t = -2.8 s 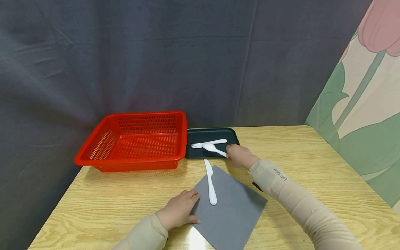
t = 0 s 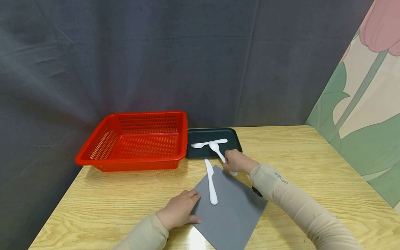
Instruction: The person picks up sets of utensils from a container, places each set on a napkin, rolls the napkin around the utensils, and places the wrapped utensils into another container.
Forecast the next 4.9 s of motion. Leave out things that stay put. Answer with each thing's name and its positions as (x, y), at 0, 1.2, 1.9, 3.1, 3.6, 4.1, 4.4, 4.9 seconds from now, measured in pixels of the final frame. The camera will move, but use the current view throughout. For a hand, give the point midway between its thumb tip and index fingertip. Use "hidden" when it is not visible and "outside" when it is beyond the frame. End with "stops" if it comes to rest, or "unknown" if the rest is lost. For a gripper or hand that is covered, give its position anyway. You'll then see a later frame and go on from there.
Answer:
white plastic spoon: (223, 158) (222, 162) (222, 164) (221, 169) (221, 172) (220, 175) stops
right hand: (230, 164) (228, 168) (228, 172) (226, 177) (226, 179) (225, 181) stops

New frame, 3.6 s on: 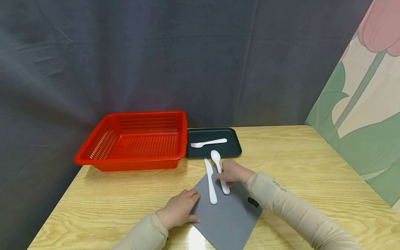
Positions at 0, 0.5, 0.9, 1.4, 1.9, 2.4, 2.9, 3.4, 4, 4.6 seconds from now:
white plastic spoon: (220, 172) (219, 174) (219, 176) (219, 177) (219, 179) stops
right hand: (225, 178) (225, 180) (225, 181) (224, 183) (224, 184) stops

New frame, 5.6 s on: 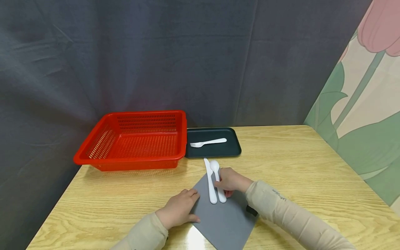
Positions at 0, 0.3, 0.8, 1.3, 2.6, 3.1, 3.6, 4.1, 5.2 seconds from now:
right hand: (222, 186) (222, 186) (222, 186) (222, 185) (225, 175) (226, 171) (226, 169) (226, 166) (227, 159)

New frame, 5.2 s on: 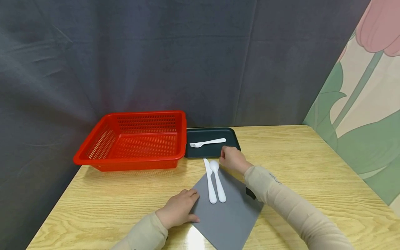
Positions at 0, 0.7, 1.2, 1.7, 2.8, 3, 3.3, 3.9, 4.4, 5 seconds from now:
right hand: (227, 159) (228, 155) (227, 152) (226, 150) (223, 145) (222, 144) (222, 144) (224, 143) (222, 143) (220, 143)

